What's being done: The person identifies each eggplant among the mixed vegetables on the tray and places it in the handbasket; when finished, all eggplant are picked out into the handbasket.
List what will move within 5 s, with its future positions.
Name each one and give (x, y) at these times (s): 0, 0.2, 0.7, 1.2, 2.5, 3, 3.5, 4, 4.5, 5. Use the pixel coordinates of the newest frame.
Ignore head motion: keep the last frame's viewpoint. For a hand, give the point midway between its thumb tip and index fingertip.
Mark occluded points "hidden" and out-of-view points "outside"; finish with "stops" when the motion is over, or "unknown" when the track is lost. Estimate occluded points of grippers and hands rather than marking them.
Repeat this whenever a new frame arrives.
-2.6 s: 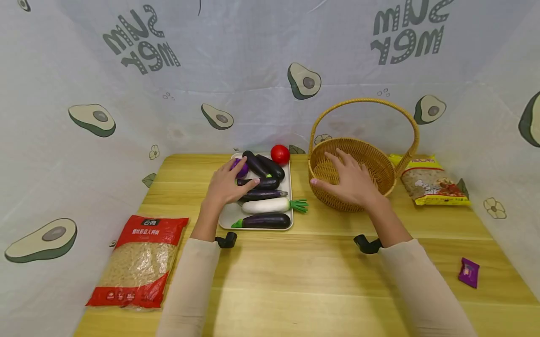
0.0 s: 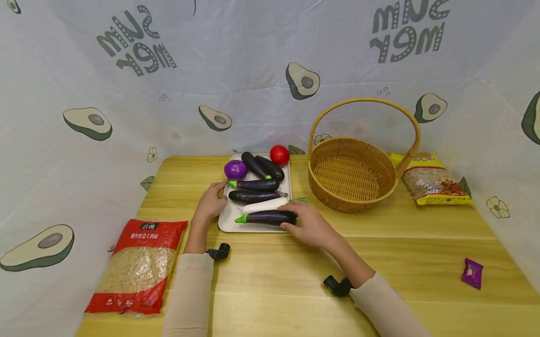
purple eggplant with green stem: (268, 217) (274, 210) (300, 187) (340, 164) (345, 163) stops
right hand: (289, 218) (295, 211) (323, 190) (364, 167) (368, 161) (367, 158) (347, 170) (311, 182) (292, 189) (285, 192)

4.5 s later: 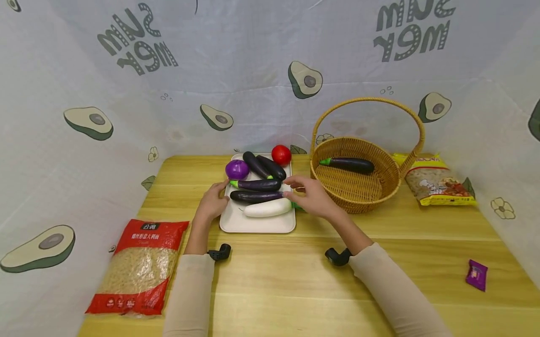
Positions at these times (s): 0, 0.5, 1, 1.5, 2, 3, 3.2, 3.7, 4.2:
long dark eggplant with dark stem: (257, 197) (257, 197) (257, 196) (258, 195) (258, 197) (297, 180) (314, 177) (350, 170) (349, 170)
right hand: (294, 189) (287, 192) (283, 194) (280, 195) (280, 194) (322, 180) (341, 177) (375, 170) (372, 169)

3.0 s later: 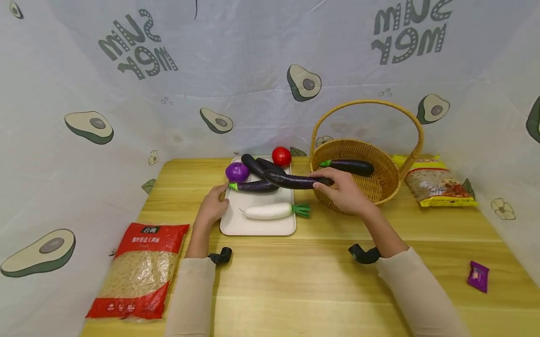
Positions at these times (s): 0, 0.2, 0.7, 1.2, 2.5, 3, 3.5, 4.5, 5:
long dark eggplant with dark stem: (297, 182) (314, 179) (349, 171) (348, 171) (345, 173) (340, 173) stops
right hand: (322, 181) (341, 179) (375, 172) (371, 170) (366, 170) (342, 173) (300, 182) (280, 184) (276, 185)

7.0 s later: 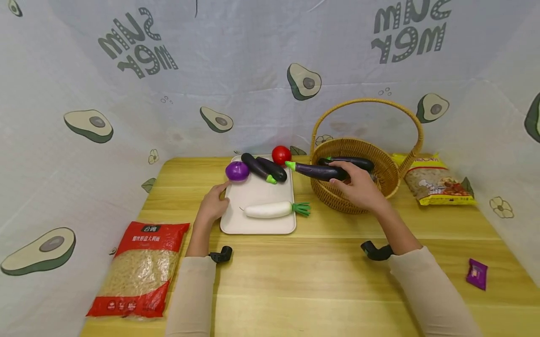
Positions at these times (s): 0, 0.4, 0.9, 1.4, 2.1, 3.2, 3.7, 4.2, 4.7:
purple eggplant with green stem: (318, 171) (342, 172) (345, 175) (344, 181) stops
right hand: (341, 173) (365, 173) (369, 177) (368, 182) (366, 178) (307, 176) (285, 179) (277, 181) (271, 182)

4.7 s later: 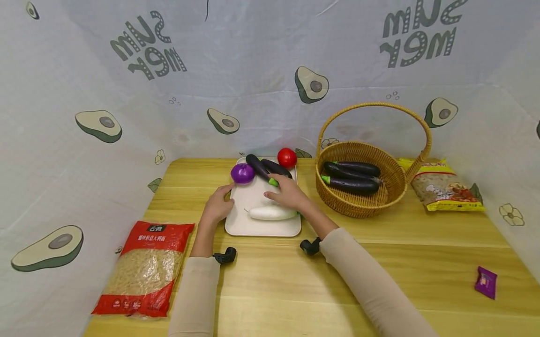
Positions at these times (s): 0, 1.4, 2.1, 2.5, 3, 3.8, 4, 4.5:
purple eggplant with green stem: (261, 169) (262, 171) (267, 172) (275, 169) (297, 168) (348, 177) (351, 182) (350, 193)
right hand: (276, 184) (283, 182) (286, 178) (296, 174) (323, 175) (379, 181) (382, 184) (379, 195)

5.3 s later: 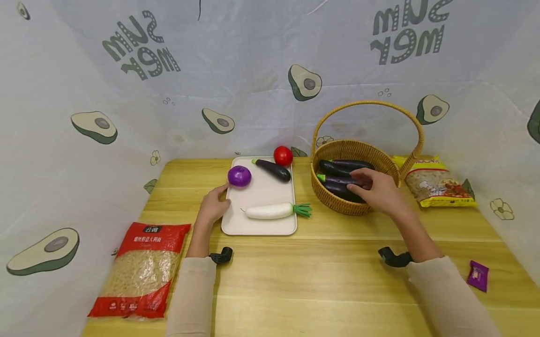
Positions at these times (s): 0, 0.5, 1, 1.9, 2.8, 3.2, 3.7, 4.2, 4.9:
purple eggplant with green stem: (273, 169) (273, 169) (273, 169) (273, 168) (273, 169) (276, 168) (286, 164) (328, 168) (349, 191)
right hand: (361, 182) (324, 177) (298, 174) (292, 171) (291, 172) (294, 171) (312, 168) (353, 173) (378, 193)

